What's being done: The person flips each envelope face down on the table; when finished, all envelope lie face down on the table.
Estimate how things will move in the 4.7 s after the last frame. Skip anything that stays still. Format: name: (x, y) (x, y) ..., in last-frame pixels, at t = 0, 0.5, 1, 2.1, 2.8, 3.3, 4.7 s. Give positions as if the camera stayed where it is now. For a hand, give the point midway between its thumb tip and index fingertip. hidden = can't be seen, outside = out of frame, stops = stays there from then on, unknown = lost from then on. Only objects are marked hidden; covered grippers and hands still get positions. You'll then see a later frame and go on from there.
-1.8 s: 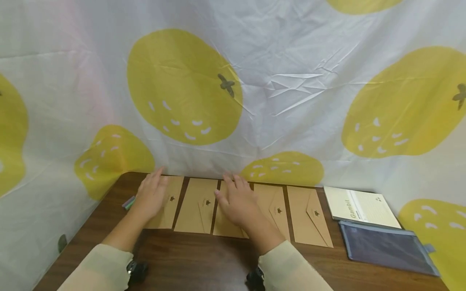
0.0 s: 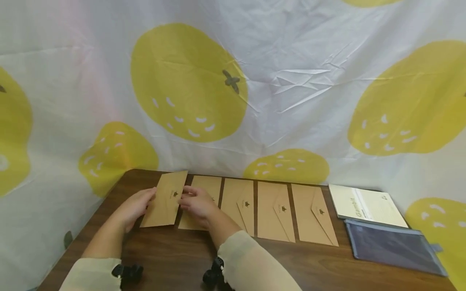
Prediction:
left hand: (163, 186) (176, 190) (177, 186) (156, 185) (163, 187) (189, 186) (208, 193)
right hand: (186, 191) (181, 192) (175, 188) (187, 191) (194, 189) (224, 185) (220, 191)

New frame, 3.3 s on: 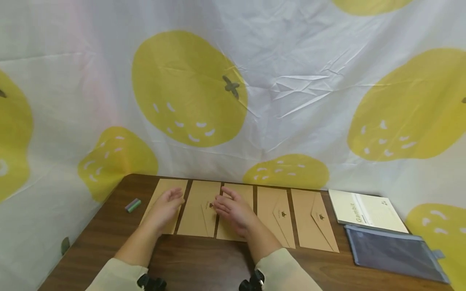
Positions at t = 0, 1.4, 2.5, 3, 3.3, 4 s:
left hand: (188, 191) (207, 198) (212, 187) (202, 183) (192, 187) (197, 194)
right hand: (224, 190) (219, 196) (212, 194) (212, 200) (217, 198) (223, 195)

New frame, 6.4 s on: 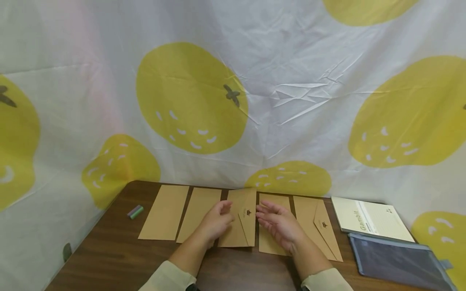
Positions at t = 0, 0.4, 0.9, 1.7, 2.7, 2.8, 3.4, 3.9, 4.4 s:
left hand: (236, 205) (241, 206) (246, 204) (246, 199) (230, 200) (229, 201) (233, 204) (246, 203) (267, 204)
right hand: (262, 204) (258, 206) (251, 205) (245, 206) (258, 204) (260, 204) (263, 202) (284, 197) (301, 203)

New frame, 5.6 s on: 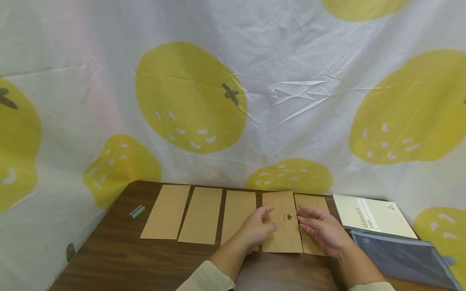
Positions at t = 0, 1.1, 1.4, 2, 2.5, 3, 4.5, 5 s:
brown paper envelope: (315, 223) (315, 223) (315, 223) (315, 223) (315, 223) (315, 223) (315, 223) (323, 227)
left hand: (277, 212) (282, 204) (281, 204) (273, 200) (263, 203) (268, 206) (309, 212) (313, 216)
right hand: (299, 208) (283, 208) (280, 210) (280, 213) (289, 210) (296, 206) (341, 208) (339, 208)

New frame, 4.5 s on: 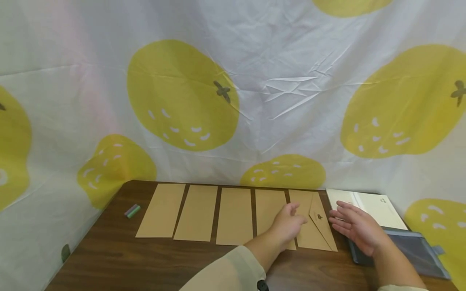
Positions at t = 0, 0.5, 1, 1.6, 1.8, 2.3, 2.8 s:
left hand: (303, 207) (307, 211) (313, 213) (322, 205) (322, 206) (317, 205) (304, 205)
right hand: (334, 202) (332, 202) (332, 203) (321, 202) (318, 200) stops

